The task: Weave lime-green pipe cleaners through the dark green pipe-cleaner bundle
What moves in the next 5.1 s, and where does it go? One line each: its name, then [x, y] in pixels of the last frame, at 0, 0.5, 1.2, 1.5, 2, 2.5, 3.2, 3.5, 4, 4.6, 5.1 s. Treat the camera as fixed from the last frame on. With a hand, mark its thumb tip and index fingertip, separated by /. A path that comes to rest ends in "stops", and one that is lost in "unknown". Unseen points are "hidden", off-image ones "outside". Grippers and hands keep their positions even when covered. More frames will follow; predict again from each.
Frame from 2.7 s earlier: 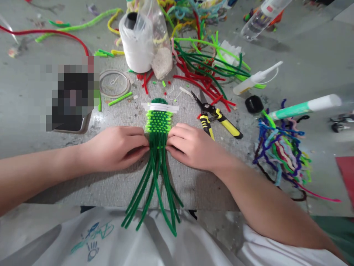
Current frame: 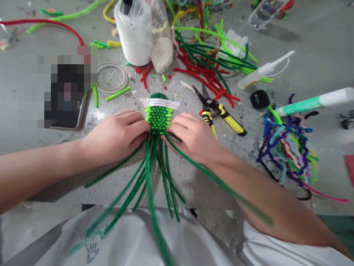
left hand: [141, 130]/[145, 136] [143, 133]/[142, 138] [140, 130]/[138, 136] [140, 128]/[138, 134] [144, 141]/[149, 143] [142, 148]/[153, 146] [146, 154]/[155, 151] [144, 152]/[155, 152] [143, 130]/[143, 132] [144, 130]/[142, 135] [143, 127]/[140, 133]
right hand: [163, 134]/[166, 139] [165, 134]/[167, 142] [165, 132]/[167, 141] [165, 130]/[167, 139] [156, 135]/[160, 132] [166, 129]/[163, 137] [163, 130]/[165, 136] [161, 130]/[161, 135] [161, 129]/[159, 133] stops

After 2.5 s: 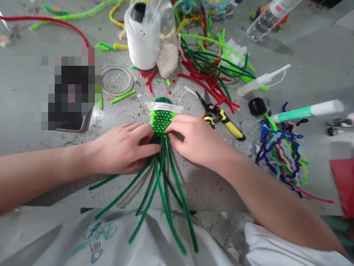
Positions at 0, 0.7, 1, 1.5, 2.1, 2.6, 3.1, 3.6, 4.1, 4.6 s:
left hand: [147, 151]/[158, 149] [151, 157]/[160, 155] [150, 156]/[159, 155] [149, 134]/[148, 135] [150, 133]/[146, 138] [148, 130]/[144, 136] [148, 132]/[146, 137] [148, 131]/[145, 136] [150, 138]/[145, 139] [150, 146]/[151, 150]
right hand: [170, 132]/[167, 140] [167, 133]/[168, 139] [165, 133]/[164, 138] [165, 132]/[163, 137] [162, 133]/[162, 135] [163, 131]/[161, 137] [159, 132]/[158, 133] [158, 131]/[158, 138] [154, 133]/[156, 134] [157, 135]/[157, 135]

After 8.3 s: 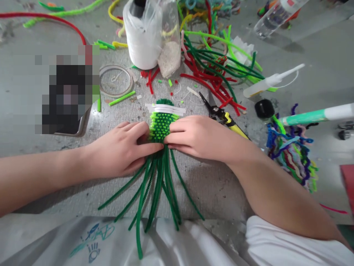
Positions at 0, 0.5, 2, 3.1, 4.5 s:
left hand: [146, 150]/[161, 146] [145, 149]/[161, 146] [144, 146]/[157, 144] [145, 149]/[160, 143] [149, 154]/[157, 158]
right hand: [167, 144]/[169, 147] [167, 142]/[166, 144] [169, 140]/[167, 146] [171, 142]/[165, 143] [171, 153]/[164, 156]

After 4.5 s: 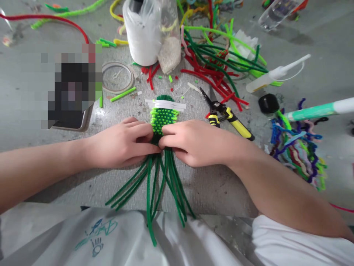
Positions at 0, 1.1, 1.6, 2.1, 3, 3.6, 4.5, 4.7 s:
left hand: [149, 148]/[157, 153] [147, 143]/[155, 145] [146, 142]/[157, 143] [147, 147]/[156, 152] [146, 155]/[151, 160] [140, 162]/[151, 166] [148, 148]/[159, 145] [147, 147]/[158, 147]
right hand: [172, 148]/[165, 152] [173, 154]/[167, 154] [180, 173]/[171, 177] [175, 175]/[173, 175] [178, 226]/[166, 215] [161, 150]/[167, 156] [162, 135]/[167, 136] [161, 134]/[167, 134]

